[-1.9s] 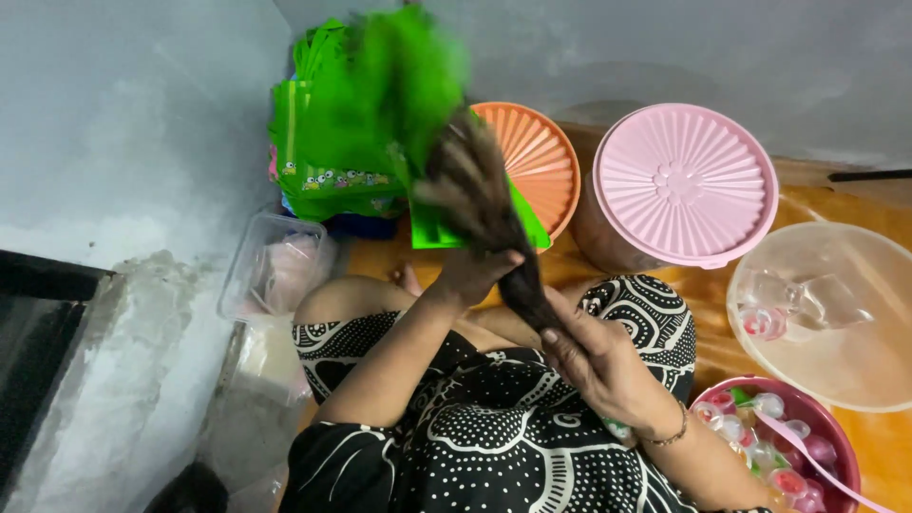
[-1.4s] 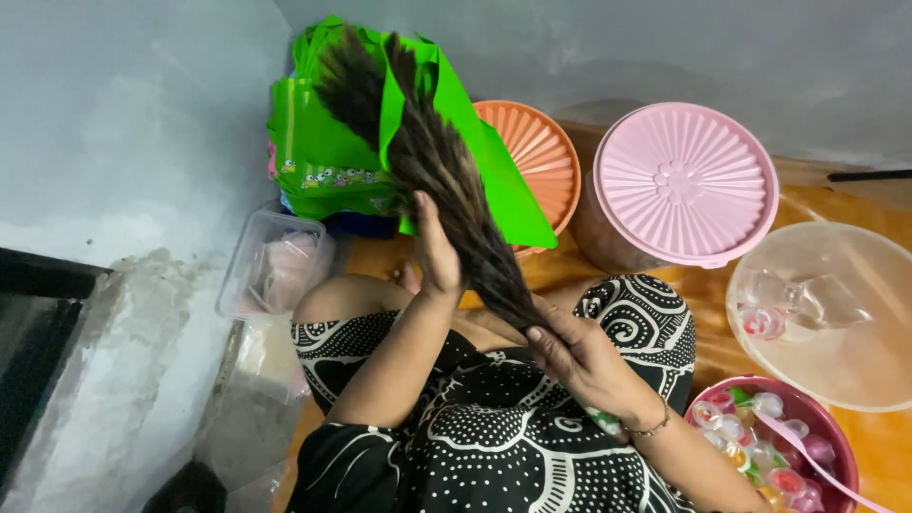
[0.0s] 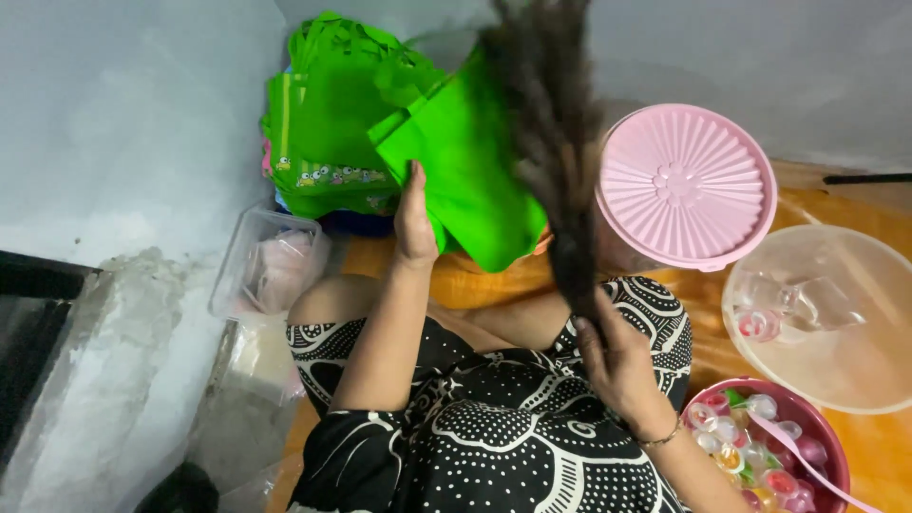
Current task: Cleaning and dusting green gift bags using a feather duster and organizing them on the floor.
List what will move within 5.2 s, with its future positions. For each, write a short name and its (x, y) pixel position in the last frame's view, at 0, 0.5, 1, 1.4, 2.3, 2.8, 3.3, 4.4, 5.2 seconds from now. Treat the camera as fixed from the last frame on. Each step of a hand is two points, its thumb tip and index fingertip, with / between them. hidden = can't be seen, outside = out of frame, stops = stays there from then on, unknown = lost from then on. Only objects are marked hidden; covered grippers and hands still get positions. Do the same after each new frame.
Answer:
brown feather duster: (567, 178) (585, 177) (586, 197) (518, 192) (571, 208) (592, 218) (599, 211) (593, 187) (686, 222)
green Keroppi gift bag: (463, 164) (473, 155) (476, 161) (479, 165) (443, 136) (453, 152) (478, 162) (469, 155) (526, 131)
left hand: (423, 163)/(425, 135) (415, 185)/(420, 162) (421, 178)/(421, 159) (424, 193)/(438, 176) (379, 158)/(407, 131) (468, 194)/(448, 168) (510, 219)/(485, 204) (427, 140)/(413, 124) (422, 82)/(425, 44)
right hand: (577, 326)/(586, 281) (579, 302)/(592, 260) (579, 270)/(590, 235) (572, 303)/(571, 259) (633, 356)/(632, 314) (625, 347)/(627, 310) (616, 328)/(623, 298) (618, 311)/(620, 277) (681, 323)/(677, 300)

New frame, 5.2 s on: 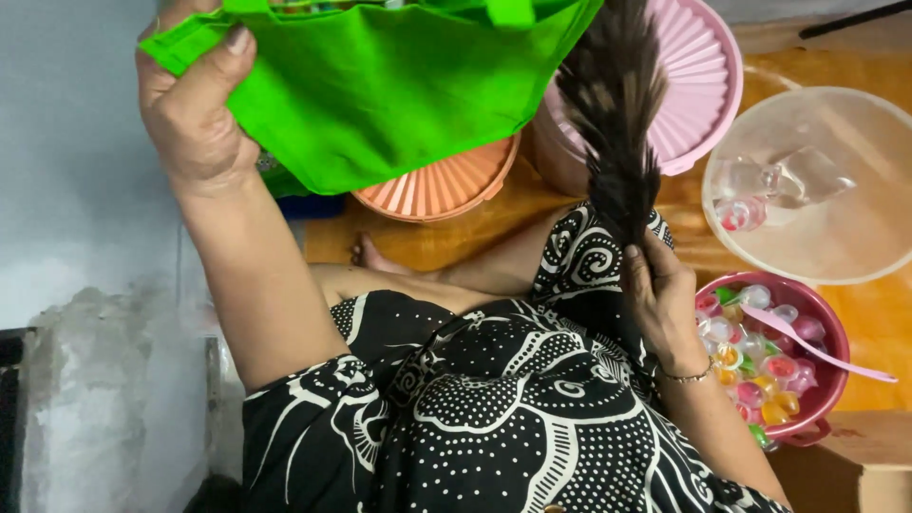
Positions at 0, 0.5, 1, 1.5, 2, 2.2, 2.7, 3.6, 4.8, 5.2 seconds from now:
brown feather duster: (618, 143) (431, 178) (619, 104) (649, 110) (628, 124) (601, 123) (575, 133) (452, 175) (458, 117) (492, 132)
green Keroppi gift bag: (392, 86) (461, 118) (420, 132) (429, 144) (429, 140) (397, 125) (423, 106) (377, 88) (375, 128) (349, 134)
left hand: (250, 55)/(225, 7) (331, 100)/(332, 74) (337, 120)/(316, 74) (369, 208)/(333, 116) (416, 67)/(411, 46) (365, 52)/(387, 26) (376, 74)/(378, 35) (338, 156)/(364, 124) (310, 165)/(329, 126) (295, 174)/(310, 136)
right hand: (631, 253)/(625, 228) (569, 289)/(560, 249) (635, 250)/(636, 207) (654, 239)/(652, 211) (637, 267)/(637, 238) (644, 266)/(644, 242) (621, 258)/(619, 230) (569, 293)/(559, 256) (546, 240)/(538, 206) (563, 256)/(555, 213)

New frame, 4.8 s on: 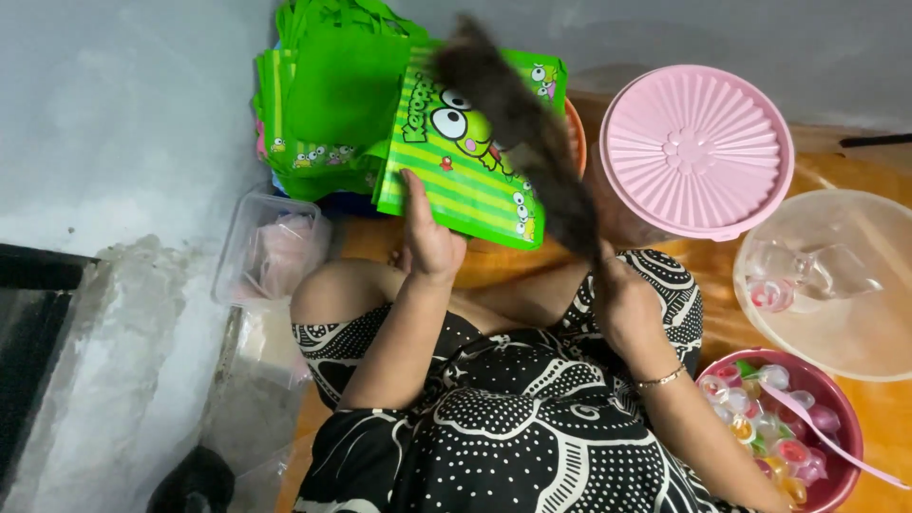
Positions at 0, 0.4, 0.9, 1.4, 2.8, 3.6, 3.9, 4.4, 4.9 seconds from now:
brown feather duster: (534, 150) (568, 168) (615, 168) (606, 180) (544, 177) (616, 157) (538, 199) (577, 209) (724, 273)
green Keroppi gift bag: (470, 145) (445, 146) (452, 143) (464, 157) (473, 131) (451, 152) (433, 130) (432, 136) (440, 148)
left hand: (402, 168)/(424, 136) (386, 173)/(405, 142) (385, 168)/(399, 137) (385, 165)/(391, 126) (415, 133)/(425, 102) (363, 96)/(385, 55) (349, 88)/(371, 47) (350, 97)/(369, 65) (368, 127)/(377, 103)
right hand: (597, 276)/(594, 243) (615, 294)/(615, 252) (634, 281)/(637, 248) (618, 279)/(622, 248) (639, 301)/(636, 260) (636, 304)/(640, 271) (607, 323)/(601, 281) (633, 328)/(630, 289) (722, 310)/(716, 298)

